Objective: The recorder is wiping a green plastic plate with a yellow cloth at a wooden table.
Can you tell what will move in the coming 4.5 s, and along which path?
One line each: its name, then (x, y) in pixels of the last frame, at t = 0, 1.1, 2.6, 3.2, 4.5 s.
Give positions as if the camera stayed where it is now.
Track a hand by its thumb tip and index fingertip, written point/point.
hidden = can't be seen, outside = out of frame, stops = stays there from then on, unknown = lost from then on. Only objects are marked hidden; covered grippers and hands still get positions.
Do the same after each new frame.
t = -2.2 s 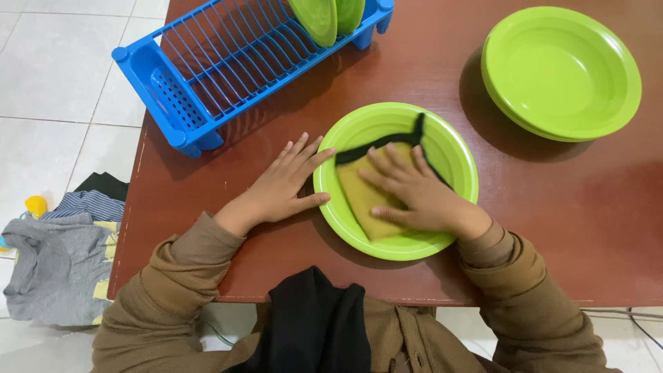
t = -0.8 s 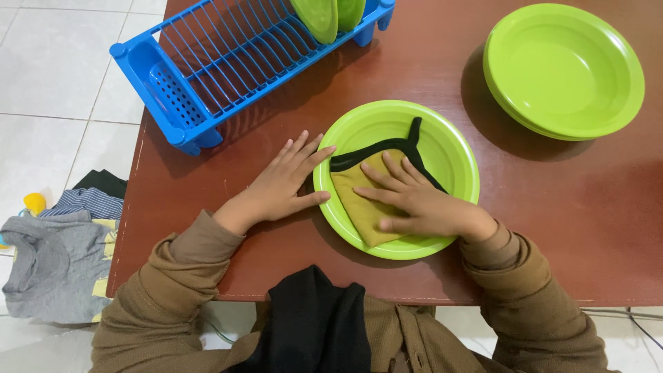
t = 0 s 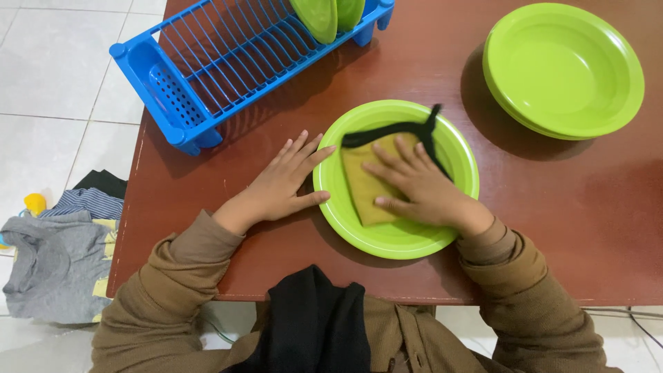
yellow cloth with black trim: (392, 174) (400, 180) (396, 165) (377, 188) (389, 213)
right hand: (377, 205)/(365, 162) (399, 230)/(373, 188) (377, 201)/(369, 156) (374, 228)/(350, 189) (405, 251)/(370, 234)

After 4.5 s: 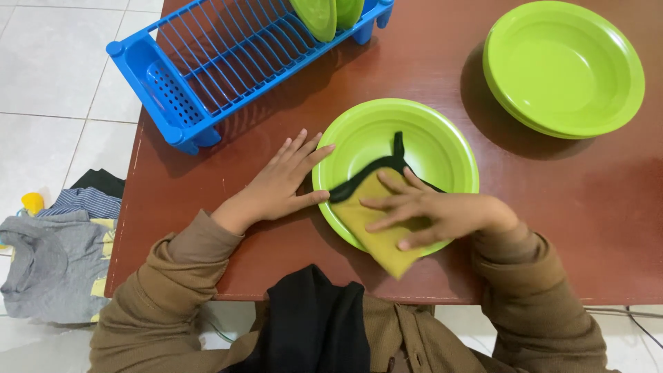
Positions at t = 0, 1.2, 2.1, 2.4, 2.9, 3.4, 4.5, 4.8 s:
yellow cloth with black trim: (388, 213) (422, 175) (377, 203) (425, 151) (387, 181) (390, 204) (427, 151) (385, 202)
right hand: (404, 252)/(370, 234) (424, 222)/(399, 189) (384, 234)/(355, 200) (408, 188)/(401, 145) (372, 218)/(356, 175) (394, 249)/(378, 232) (402, 189)/(399, 142) (384, 245)/(353, 213)

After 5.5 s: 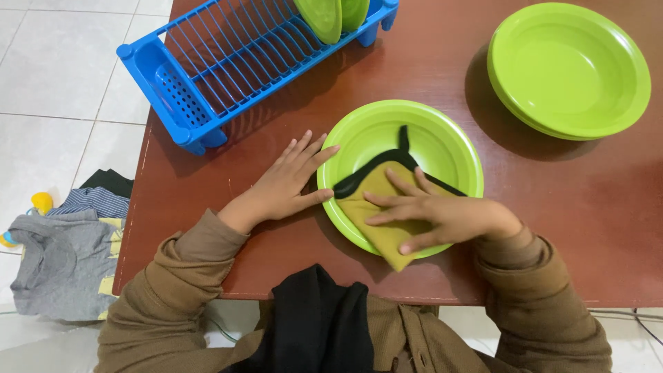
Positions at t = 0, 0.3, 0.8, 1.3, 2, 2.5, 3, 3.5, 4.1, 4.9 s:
yellow cloth with black trim: (397, 207) (433, 142) (389, 191) (426, 198) (416, 208) (435, 153) (409, 156) (393, 201) (401, 194) (432, 151)
right hand: (405, 253)/(368, 223) (398, 175)/(401, 137) (385, 233)/(358, 199) (428, 238)/(399, 207) (423, 251)/(390, 231) (416, 194)/(403, 161) (389, 190)/(375, 156) (393, 239)/(365, 188) (403, 236)/(375, 199) (394, 179)/(385, 152)

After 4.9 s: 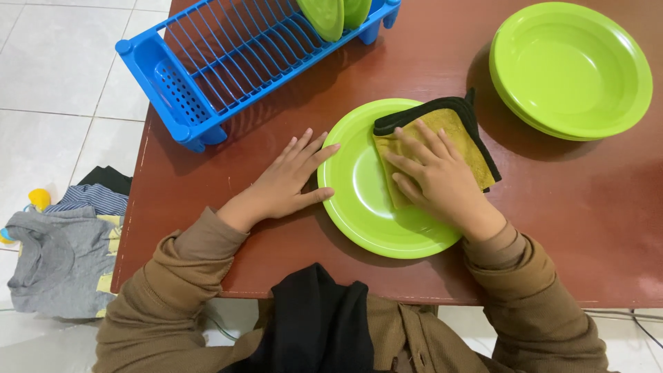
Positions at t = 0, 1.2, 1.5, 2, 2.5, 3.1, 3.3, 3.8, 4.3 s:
yellow cloth with black trim: (435, 151) (409, 203) (431, 181) (427, 174) (415, 202) (412, 196) (414, 191) (406, 197) (413, 188)
right hand: (396, 179)/(388, 152) (374, 213)/(370, 168) (393, 186)/(405, 140) (387, 193)/(396, 137) (381, 241)/(377, 186) (381, 211)/(374, 162) (380, 206)/(374, 158) (378, 216)/(363, 170) (378, 208)/(375, 157)

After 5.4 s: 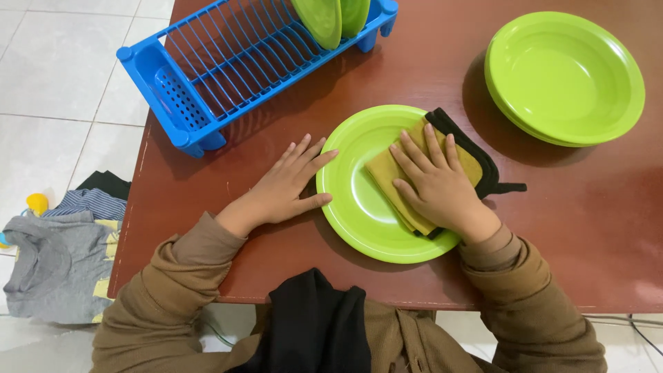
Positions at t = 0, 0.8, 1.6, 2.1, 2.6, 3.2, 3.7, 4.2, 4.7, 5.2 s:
yellow cloth with black trim: (431, 173) (409, 193) (394, 205) (397, 201) (398, 204) (409, 186) (413, 181) (399, 180) (398, 176) (388, 202)
right hand: (397, 183)/(395, 145) (378, 219)/(366, 172) (379, 263)/(345, 207) (368, 242)/(349, 189) (371, 248)/(351, 197) (382, 196)/(373, 162) (383, 193)/(375, 156) (381, 203)/(364, 174) (376, 204)/(365, 170) (374, 242)/(356, 213)

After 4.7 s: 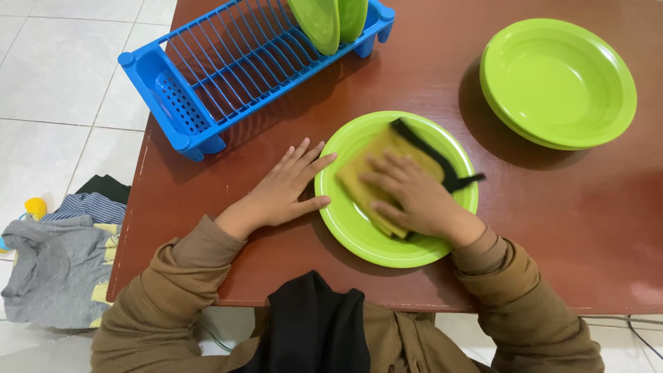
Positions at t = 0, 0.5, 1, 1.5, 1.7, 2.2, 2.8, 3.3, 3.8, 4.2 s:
yellow cloth with black trim: (396, 179) (386, 204) (403, 203) (392, 199) (415, 165) (388, 197) (375, 204) (420, 189) (433, 158) (377, 216)
right hand: (374, 207)/(363, 173) (373, 244)/(355, 216) (379, 236)/(380, 227) (393, 234)/(361, 208) (401, 189)/(385, 152) (373, 222)/(354, 197) (363, 236)/(342, 191) (414, 229)/(388, 187) (404, 189)/(401, 150) (383, 260)/(348, 224)

